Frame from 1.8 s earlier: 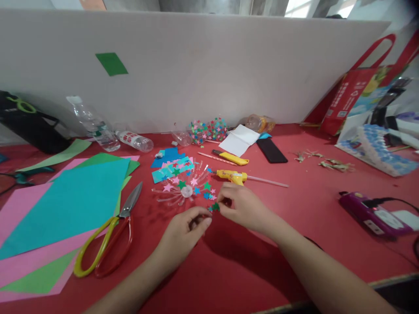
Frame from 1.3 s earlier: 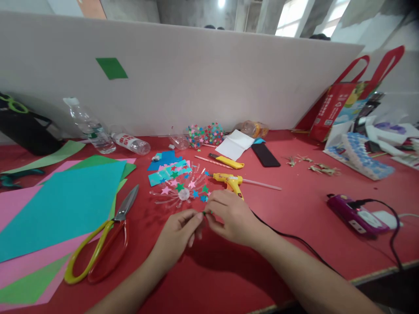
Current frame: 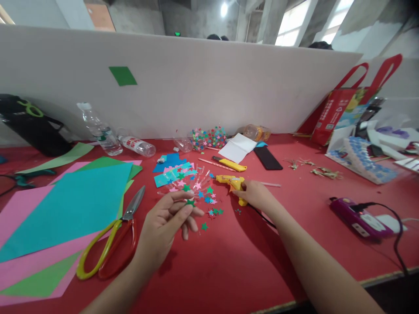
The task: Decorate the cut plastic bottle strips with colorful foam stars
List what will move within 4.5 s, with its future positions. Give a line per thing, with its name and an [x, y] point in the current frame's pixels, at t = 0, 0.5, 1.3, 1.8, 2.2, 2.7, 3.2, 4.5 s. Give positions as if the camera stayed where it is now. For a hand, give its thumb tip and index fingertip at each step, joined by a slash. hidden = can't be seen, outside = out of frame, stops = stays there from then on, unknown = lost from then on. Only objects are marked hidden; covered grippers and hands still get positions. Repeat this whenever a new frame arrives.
yellow hot glue gun: [233, 183] [247, 161] [223, 201] [223, 203] [224, 203] [224, 205] [231, 201] [239, 182]
green foam star: [191, 202] [178, 195] [178, 197] [177, 197] [178, 197] [177, 197] [177, 199] [199, 222]
left hand: [191, 206]/[190, 200] [176, 197]/[173, 194] [175, 199]/[173, 200] [174, 200]/[174, 203] [174, 199]/[175, 203] [174, 199]/[175, 201] [171, 203]/[174, 203] [199, 216]/[198, 224]
right hand: [236, 191]/[243, 193] [243, 177]/[240, 176] [219, 213]/[219, 228] [219, 213]/[225, 229] [219, 213]/[226, 229] [218, 216]/[226, 230] [223, 208]/[224, 217] [207, 225]/[203, 228]

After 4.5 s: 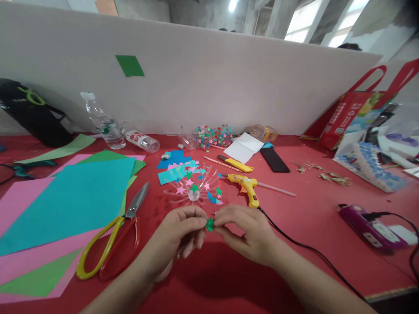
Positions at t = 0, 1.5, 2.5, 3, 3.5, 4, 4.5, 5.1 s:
green foam star: [210, 225] [206, 209] [206, 207] [205, 206] [203, 206] [203, 203] [199, 201] [199, 201]
left hand: [210, 218]/[208, 226] [202, 216]/[206, 204] [198, 217]/[208, 205] [199, 217]/[207, 210] [202, 207]/[205, 203] [203, 203]/[202, 205] [197, 199]/[195, 205] [198, 200]/[195, 203]
right hand: [219, 229]/[214, 232] [209, 208]/[210, 212] [211, 204]/[210, 208] [211, 203]/[210, 207] [209, 201]/[206, 207] [210, 198]/[206, 198] [211, 195]/[210, 198] [212, 195]/[210, 200]

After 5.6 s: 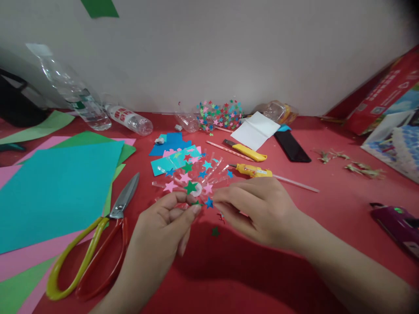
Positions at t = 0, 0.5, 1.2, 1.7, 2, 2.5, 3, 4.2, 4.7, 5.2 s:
cut plastic bottle with star-covered strips: [195, 186] [196, 185] [196, 186] [195, 186] [195, 186] [194, 186] [193, 186] [194, 185] [194, 179] [195, 175]
green foam star: [198, 204] [198, 204] [197, 203] [197, 203] [198, 205] [202, 211] [203, 205] [208, 212] hidden hidden
left hand: [199, 203]/[194, 205] [200, 205]/[194, 205] [200, 206]/[194, 207] [200, 205]/[193, 207] [199, 204]/[194, 207] [198, 209]/[200, 202] [199, 207]/[201, 199] unknown
right hand: [221, 203]/[216, 204] [220, 204]/[215, 203] [221, 205]/[215, 203] [221, 204]/[216, 204] [221, 204]/[216, 204] [211, 209]/[208, 208] [213, 207]/[212, 211] [228, 198]/[216, 199] unknown

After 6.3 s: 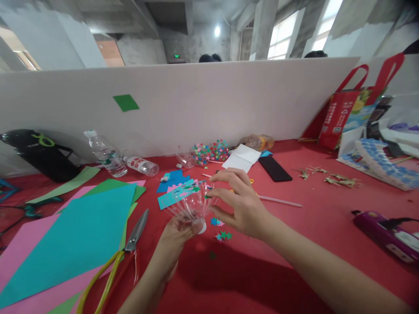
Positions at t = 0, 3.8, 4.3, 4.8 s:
right hand: [212, 202]/[207, 198] [220, 219]/[209, 213] [227, 211]/[215, 213] [212, 188]/[208, 188]

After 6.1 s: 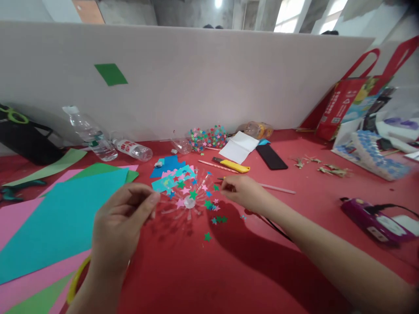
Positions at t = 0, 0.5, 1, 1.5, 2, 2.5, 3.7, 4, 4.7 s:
yellow hot glue gun: [243, 185] [243, 185] [243, 185] [243, 185] [250, 184] [256, 199] [240, 229] [240, 230] [240, 226]
blue foam star: hidden [215, 222] [216, 222] [219, 226] [192, 211] [182, 202] [187, 209] stops
left hand: [159, 199]/[154, 201] [214, 237]/[218, 240] [215, 229]/[217, 234] [219, 223]/[215, 236] [187, 213]/[190, 220] [178, 206]/[179, 216] [184, 213]/[186, 222] stops
right hand: [224, 192]/[224, 195] [212, 210]/[214, 210] [224, 200]/[223, 205] [235, 193]/[238, 199] [247, 180]/[253, 187] [241, 206]/[238, 217] [227, 231]/[212, 215] [228, 233]/[210, 218] [226, 233]/[209, 219]

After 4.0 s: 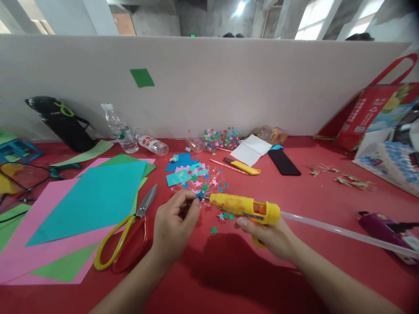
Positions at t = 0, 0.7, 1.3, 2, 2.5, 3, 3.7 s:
yellow hot glue gun: [249, 210] [249, 210] [249, 211] [251, 179] [248, 185] stops
blue foam star: [200, 196] [201, 196] [200, 196] [229, 221] [224, 217] [226, 225] [213, 209]
left hand: [196, 201]/[197, 208] [196, 201]/[197, 208] [196, 201]/[199, 206] [223, 221]/[223, 232] [222, 218]/[220, 228] [219, 218]/[218, 227] [200, 214]/[209, 207]
right hand: [236, 220]/[220, 206] [235, 220]/[219, 207] [233, 224]/[232, 222] [249, 186]/[255, 195] [236, 212]/[231, 212] [234, 224]/[233, 226] [220, 207]/[222, 215]

